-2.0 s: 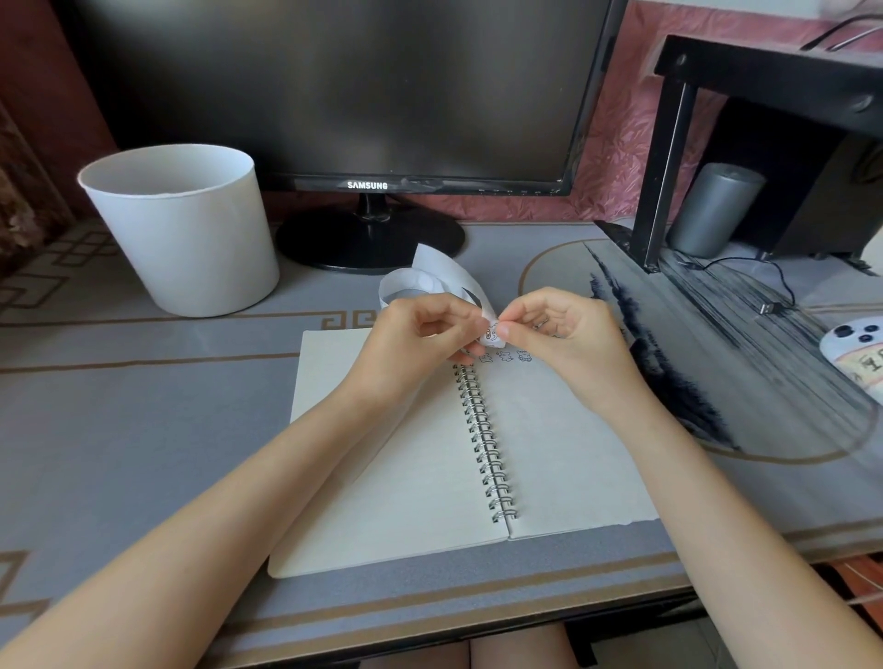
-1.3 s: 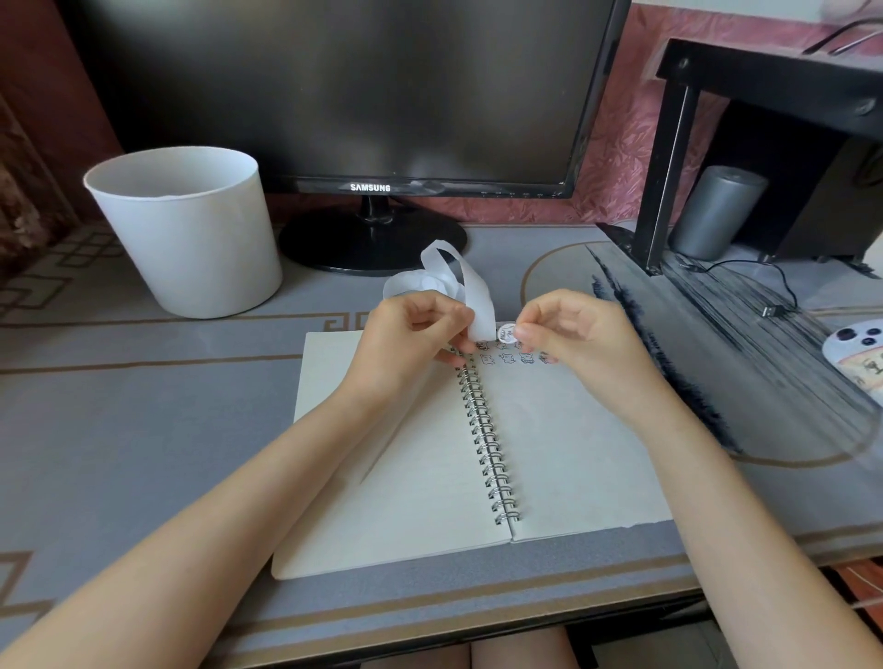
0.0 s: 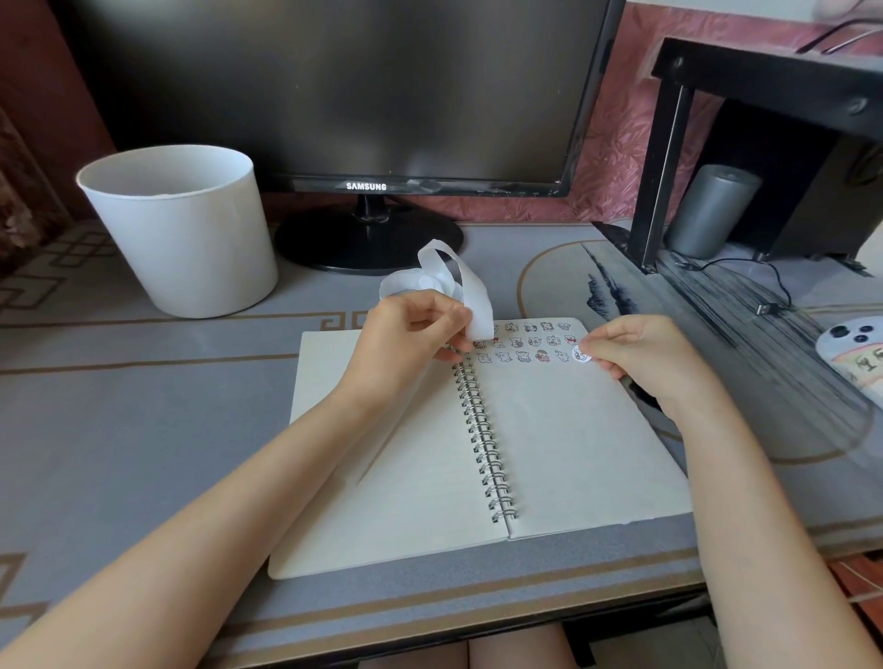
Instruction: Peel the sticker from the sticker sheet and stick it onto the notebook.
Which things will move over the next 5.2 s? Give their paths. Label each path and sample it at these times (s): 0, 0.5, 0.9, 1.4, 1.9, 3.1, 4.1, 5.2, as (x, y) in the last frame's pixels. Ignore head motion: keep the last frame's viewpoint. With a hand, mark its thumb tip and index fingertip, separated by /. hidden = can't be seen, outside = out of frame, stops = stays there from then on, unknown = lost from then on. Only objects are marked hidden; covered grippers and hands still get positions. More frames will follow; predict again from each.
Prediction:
small round cartoon sticker: hidden hidden hidden hidden hidden (483, 323) (482, 328) (492, 373)
right hand: (580, 346)/(581, 348) (578, 348)/(583, 347) (574, 348)/(587, 339) (577, 341)/(589, 339) (584, 354)/(586, 340) (483, 318)/(489, 307) (486, 320)/(488, 317) (491, 364)/(492, 363)

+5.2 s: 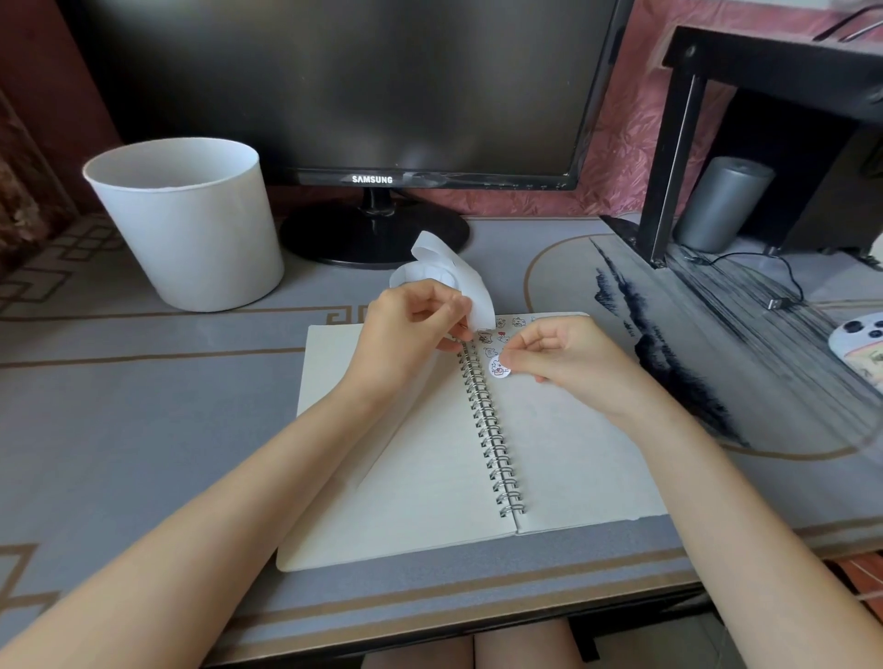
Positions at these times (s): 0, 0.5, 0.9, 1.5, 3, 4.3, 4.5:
left hand: (462, 300)/(469, 317) (462, 300)/(469, 317) (463, 301)/(470, 318) (462, 300)/(469, 317) (467, 293)/(474, 311) (480, 308)/(489, 326) (471, 305)/(478, 325)
right hand: (498, 358)/(499, 357) (495, 360)/(499, 359) (493, 361)/(498, 360) (493, 363)/(502, 352) (494, 324)/(501, 305) (495, 324)/(498, 321) (493, 328)/(496, 327)

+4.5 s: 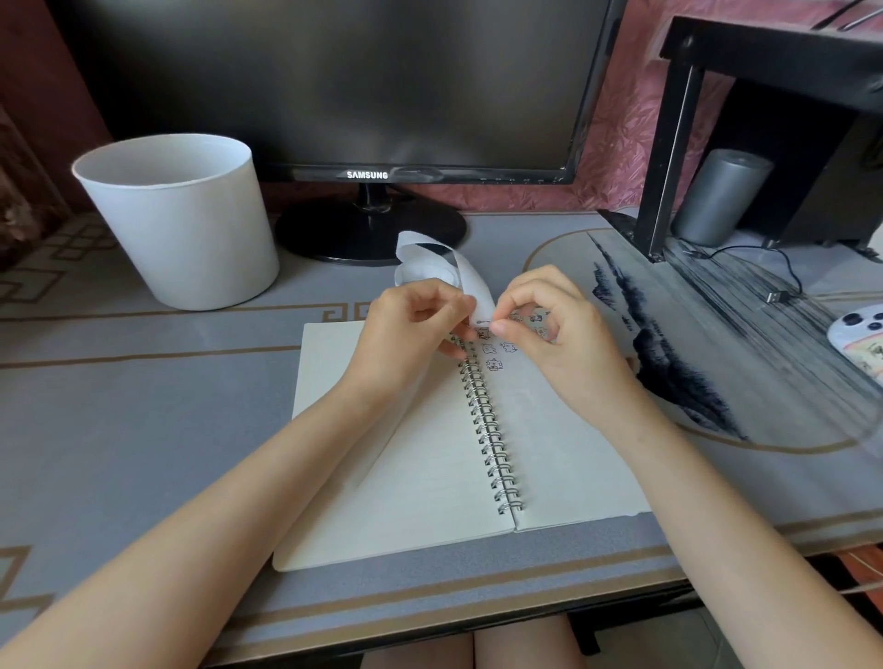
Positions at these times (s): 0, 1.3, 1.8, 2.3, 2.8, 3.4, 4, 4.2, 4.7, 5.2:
small round cartoon sticker: (486, 326) (516, 362) stops
right hand: (490, 324)/(493, 322) (509, 351)/(516, 349) (508, 352)/(515, 351) (505, 359)/(517, 353) (498, 344)/(522, 336) (514, 352)/(522, 341) (505, 362)/(517, 340) (523, 354)/(522, 340) (491, 325)/(500, 310) (504, 306)/(505, 295)

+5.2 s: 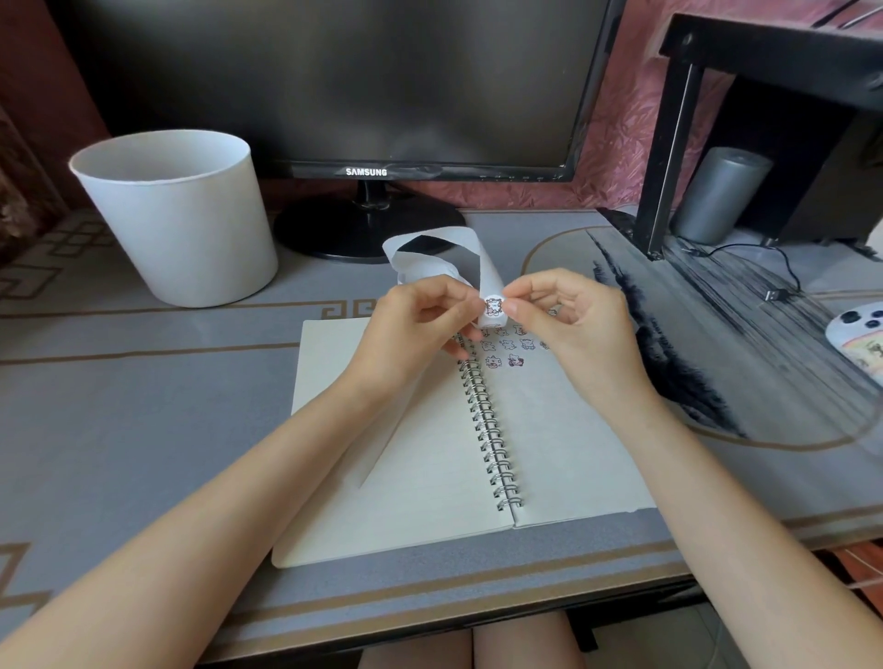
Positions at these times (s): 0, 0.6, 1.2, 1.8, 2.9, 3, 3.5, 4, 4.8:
small round cartoon sticker: (494, 306) (494, 309) (492, 319) (494, 317) (535, 356) stops
left hand: (476, 304)/(483, 313) (479, 306)/(490, 310) (475, 300)/(487, 320) (467, 295)/(475, 319) stops
right hand: (504, 304)/(504, 293) (500, 308)/(501, 301) (496, 315)/(499, 311) (494, 316)/(495, 315) (532, 351)/(533, 346) (534, 352)/(534, 348) (531, 355)/(534, 351) (530, 355)/(544, 333) (524, 351)/(539, 335)

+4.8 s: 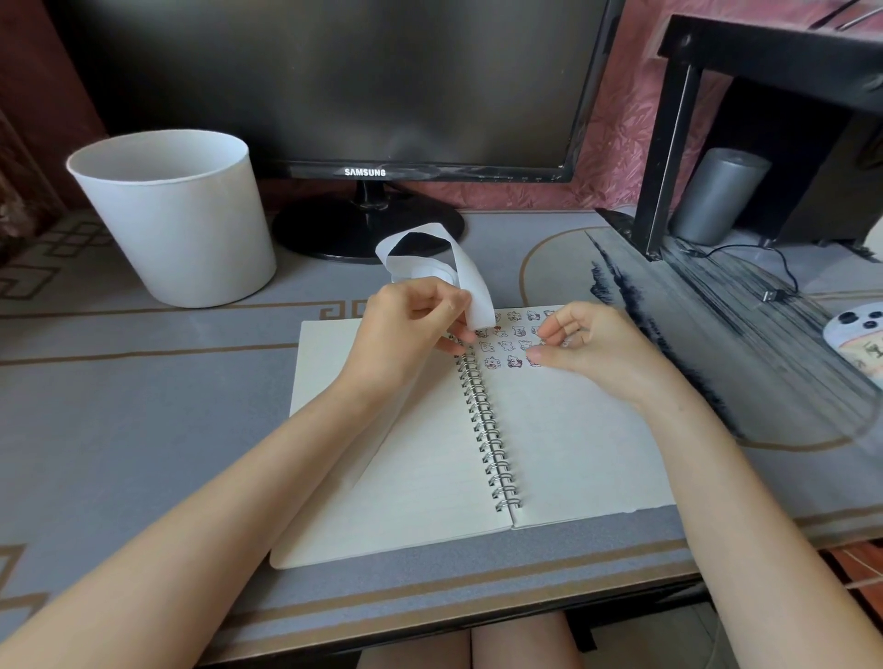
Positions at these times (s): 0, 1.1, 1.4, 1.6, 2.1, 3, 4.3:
small round cartoon sticker: hidden (485, 327) (491, 321) (498, 318) (498, 320) (493, 328) (552, 348)
left hand: (459, 295)/(468, 322) (466, 290)/(474, 318) (469, 285)/(473, 320) (488, 311)/(492, 322) (489, 314)/(494, 319) (480, 309)/(490, 327) (471, 303)/(477, 324)
right hand: (522, 351)/(537, 335) (493, 327)/(503, 305) (500, 321)/(514, 304) (507, 313)/(520, 302) (502, 315)/(505, 307) (499, 326)/(504, 327) (553, 338)/(558, 339)

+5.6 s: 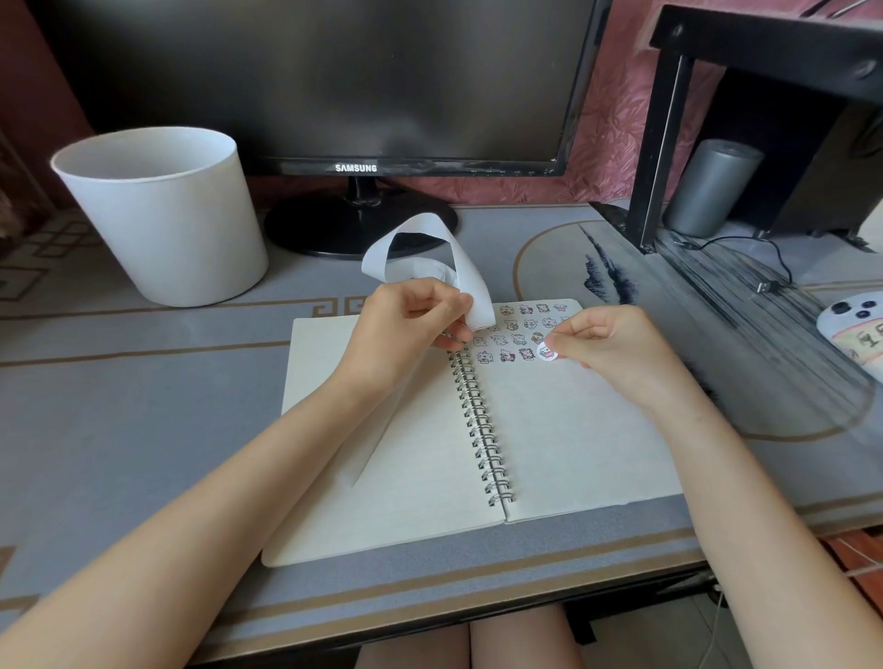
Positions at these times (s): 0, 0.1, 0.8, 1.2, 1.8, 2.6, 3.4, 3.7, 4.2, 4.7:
right hand: (543, 340)/(546, 337) (542, 340)/(545, 338) (545, 346)/(558, 331) (530, 333)/(549, 326) (553, 342)/(552, 330) (486, 302)/(505, 284) (486, 305)/(488, 303) stops

